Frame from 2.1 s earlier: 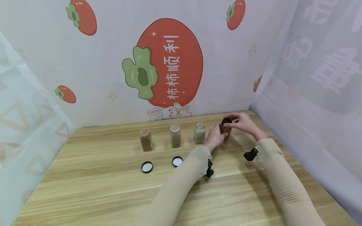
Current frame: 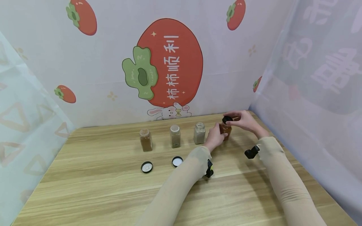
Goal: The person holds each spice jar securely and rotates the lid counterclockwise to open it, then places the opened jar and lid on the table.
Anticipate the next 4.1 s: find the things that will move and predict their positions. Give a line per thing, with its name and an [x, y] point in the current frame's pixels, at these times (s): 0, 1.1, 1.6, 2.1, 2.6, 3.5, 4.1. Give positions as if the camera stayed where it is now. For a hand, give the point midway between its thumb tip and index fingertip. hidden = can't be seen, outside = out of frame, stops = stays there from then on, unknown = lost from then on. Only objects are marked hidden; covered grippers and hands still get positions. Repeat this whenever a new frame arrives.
black spice jar lid with white liner: [227, 119] [232, 119] [234, 120] [236, 121] [237, 126] [237, 129] [236, 134]
right hand: [226, 119] [232, 119] [233, 119] [236, 121] [237, 124] [237, 128] [237, 134]

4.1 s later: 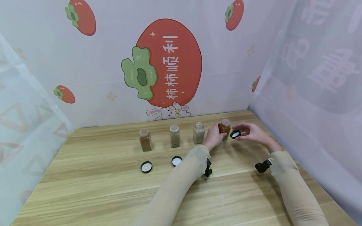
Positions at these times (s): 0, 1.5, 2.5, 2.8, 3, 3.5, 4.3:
black spice jar lid with white liner: [235, 134] [234, 142] [231, 149] [231, 152] [231, 153] [231, 155] [231, 157]
right hand: [236, 133] [233, 143] [230, 150] [230, 153] [230, 154] [230, 157] [230, 159]

